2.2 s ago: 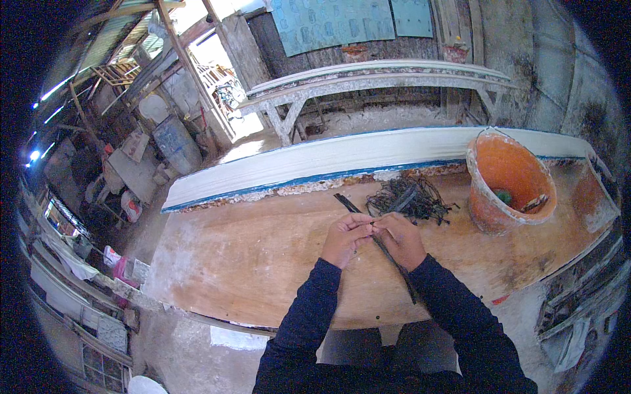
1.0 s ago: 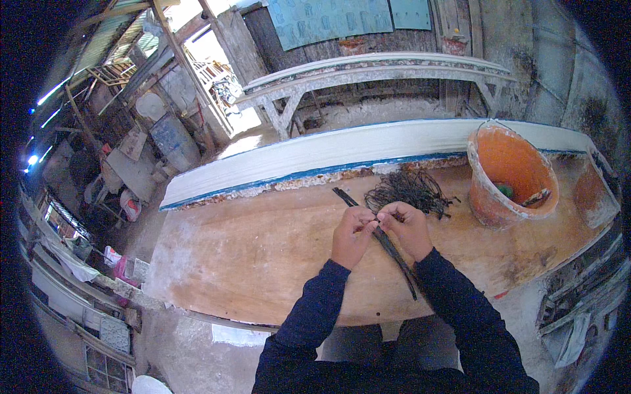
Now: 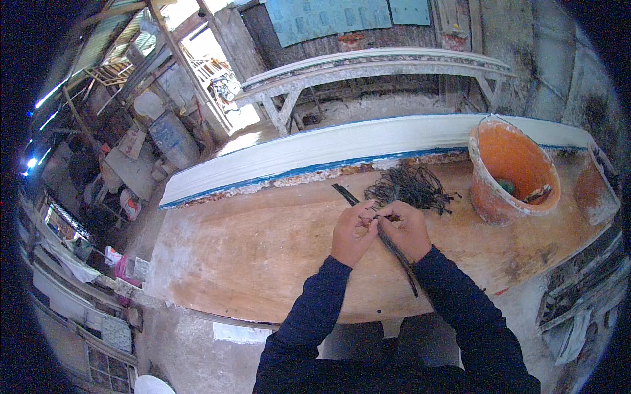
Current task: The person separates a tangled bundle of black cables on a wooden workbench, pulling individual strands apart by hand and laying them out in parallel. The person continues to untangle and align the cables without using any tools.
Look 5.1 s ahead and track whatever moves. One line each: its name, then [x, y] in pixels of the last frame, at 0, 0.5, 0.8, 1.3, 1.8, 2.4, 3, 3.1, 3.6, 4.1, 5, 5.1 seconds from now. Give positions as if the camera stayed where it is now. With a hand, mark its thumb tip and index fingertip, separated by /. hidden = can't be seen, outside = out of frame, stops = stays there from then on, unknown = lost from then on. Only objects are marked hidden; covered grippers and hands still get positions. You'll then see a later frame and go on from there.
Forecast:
black cable strip: [378, 216] [376, 217] [378, 218] [376, 215] [374, 214] [374, 218] [375, 231] [375, 232] [371, 243] [382, 240] [379, 232] [378, 233]
left hand: [374, 222]/[369, 202] [373, 221]/[365, 204] [373, 219]/[370, 215] [374, 218]/[373, 210] [372, 218]/[371, 210] [374, 220]/[372, 215] [374, 220]/[374, 216] [373, 220]/[373, 217] [376, 222]/[375, 225] [372, 226]/[374, 229] [374, 226]/[375, 223] [372, 224]/[373, 220]

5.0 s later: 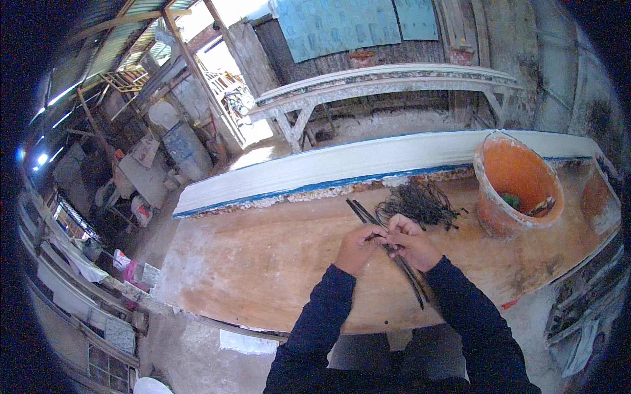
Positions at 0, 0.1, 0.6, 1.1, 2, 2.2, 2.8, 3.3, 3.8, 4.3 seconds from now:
black cable strip: [387, 246] [387, 247] [382, 246] [384, 235] [379, 231] [382, 228] [400, 231] [363, 234] [377, 232] [408, 232]
left hand: [383, 241]/[384, 238] [381, 238]/[382, 235] [374, 237]/[375, 233] [393, 248]/[387, 218] [364, 225]/[363, 227] [370, 227]/[364, 230] [393, 252]/[387, 247] [347, 217]/[344, 214] [366, 228]/[365, 225] [397, 260]/[393, 254]
right hand: [389, 237]/[394, 233] [386, 239]/[393, 236] [383, 242]/[391, 238] [392, 226]/[390, 224] [401, 228]/[395, 215] [395, 227]/[399, 214] [420, 211]/[418, 204] [382, 256]/[381, 253] [389, 246]/[393, 243] [418, 205]/[414, 200]

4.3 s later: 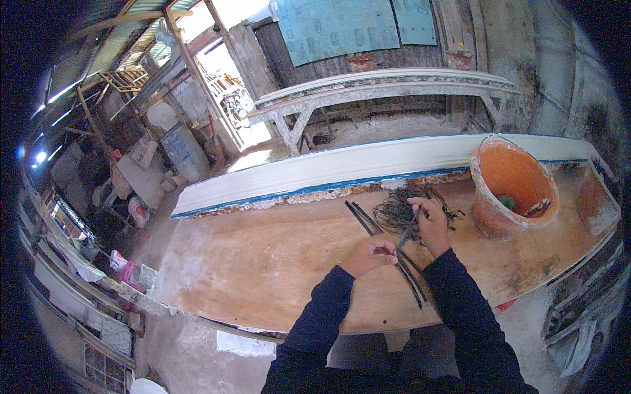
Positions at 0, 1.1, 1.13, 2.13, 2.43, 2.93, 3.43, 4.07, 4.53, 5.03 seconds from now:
black cable strip: [406, 233] [370, 244] [372, 240] [400, 229] [368, 228] [364, 249] [366, 249] [394, 234] [409, 232] [384, 223]
left hand: [396, 260]/[392, 255] [357, 229]/[358, 227] [358, 231]/[359, 228] [393, 244]/[381, 245] [351, 219]/[348, 225] [354, 224]/[351, 227] [362, 225]/[357, 229] [390, 247]/[388, 244] [404, 265]/[402, 263] [362, 225]/[363, 228]
right hand: [417, 206]/[413, 202] [381, 268]/[382, 260] [382, 264]/[384, 257] [412, 208]/[411, 202] [389, 240]/[388, 235] [375, 272]/[373, 265] [374, 273]/[374, 266] [399, 226]/[405, 223] [413, 211]/[414, 206] [405, 221]/[406, 217]

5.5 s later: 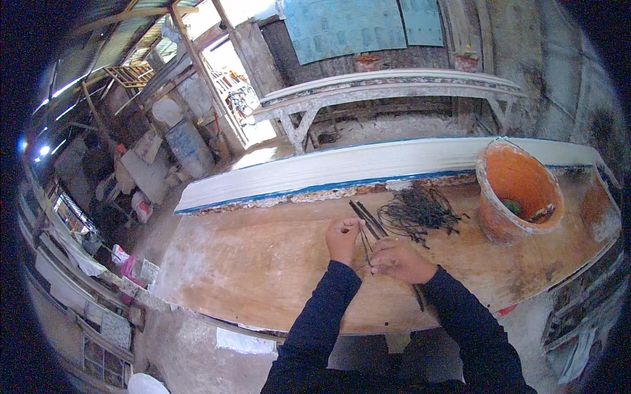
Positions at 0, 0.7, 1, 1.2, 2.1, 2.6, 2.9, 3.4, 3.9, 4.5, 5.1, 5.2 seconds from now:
black cable strip: [367, 248] [403, 238] [409, 237] [411, 236] [366, 246] [373, 244] [389, 231] [412, 238] [413, 233] [396, 220] [369, 227] [365, 230]
left hand: [359, 222]/[358, 224] [396, 252]/[396, 251] [402, 265]/[401, 262] [406, 267]/[405, 266] [353, 218]/[352, 220] [364, 224]/[365, 223] [380, 233]/[378, 232] [407, 263]/[403, 261] [409, 263]/[407, 261] [371, 223]/[375, 226] [345, 214]/[348, 219] [342, 214]/[345, 219]
right hand: [376, 272]/[375, 268] [409, 225]/[412, 225] [414, 218]/[416, 216] [414, 217]/[413, 213] [381, 267]/[379, 263] [381, 266]/[384, 259] [397, 233]/[405, 231] [414, 216]/[419, 216] [418, 213]/[419, 210] [414, 215]/[417, 214] [391, 240]/[396, 238] [387, 244]/[393, 242]

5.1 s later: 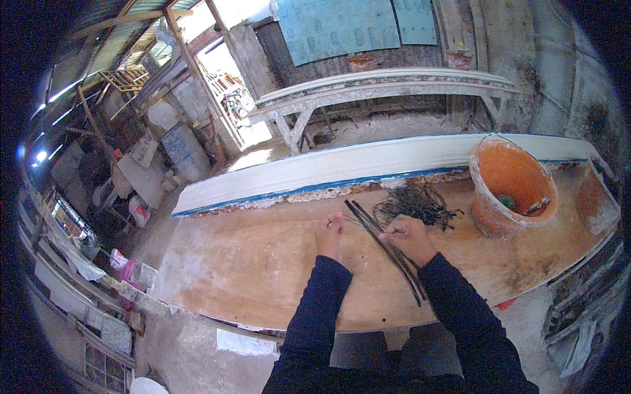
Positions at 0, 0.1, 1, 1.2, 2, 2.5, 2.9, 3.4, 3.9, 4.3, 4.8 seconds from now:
black cable strip: [363, 226] [359, 228] [406, 219] [411, 214] hidden hidden hidden hidden hidden hidden hidden
black cable strip: [393, 245] [393, 245] [393, 245] [393, 245] [392, 241] [381, 228] [380, 229] [371, 223] [367, 226] [377, 212] [384, 201]
left hand: [338, 213]/[341, 218] [336, 213]/[338, 218] [358, 221]/[357, 216] [359, 223]/[359, 219] [366, 229]/[367, 223] [372, 230]/[371, 211] [364, 229]/[365, 224] [345, 220]/[342, 219] [328, 216]/[325, 212] [331, 216]/[330, 213] [334, 219]/[330, 218]
right hand: [385, 237]/[390, 236] [381, 242]/[386, 239] [414, 211]/[417, 212] [421, 209]/[423, 209] [400, 247]/[406, 247] [391, 239]/[396, 235] [391, 238]/[395, 231] [392, 228]/[400, 230] [398, 235]/[403, 242] [427, 210]/[422, 213] [448, 192]/[441, 182]

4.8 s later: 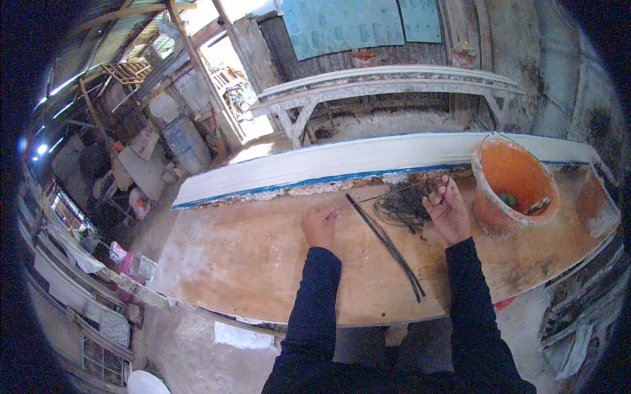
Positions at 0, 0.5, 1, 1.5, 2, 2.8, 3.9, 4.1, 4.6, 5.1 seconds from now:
black cable strip: [386, 195] [370, 182] [372, 195] [375, 197] [373, 204] [397, 226] [365, 211] [367, 211] [370, 212] [372, 217]
left hand: [335, 213]/[330, 211] [370, 225]/[370, 224] [380, 229]/[382, 229] [382, 230]/[385, 227] [380, 227]/[383, 234] [392, 247]/[394, 249] [367, 218]/[373, 220] [370, 220]/[376, 222] [372, 221]/[379, 222] [375, 222]/[378, 227]
right hand: [450, 189]/[443, 178] [394, 219]/[392, 217] [388, 227]/[390, 229] [387, 229]/[390, 229] [384, 231]/[391, 233] [407, 212]/[405, 190] [385, 237]/[375, 225] [384, 237]/[377, 226] [383, 231]/[384, 227] [390, 221]/[389, 220]

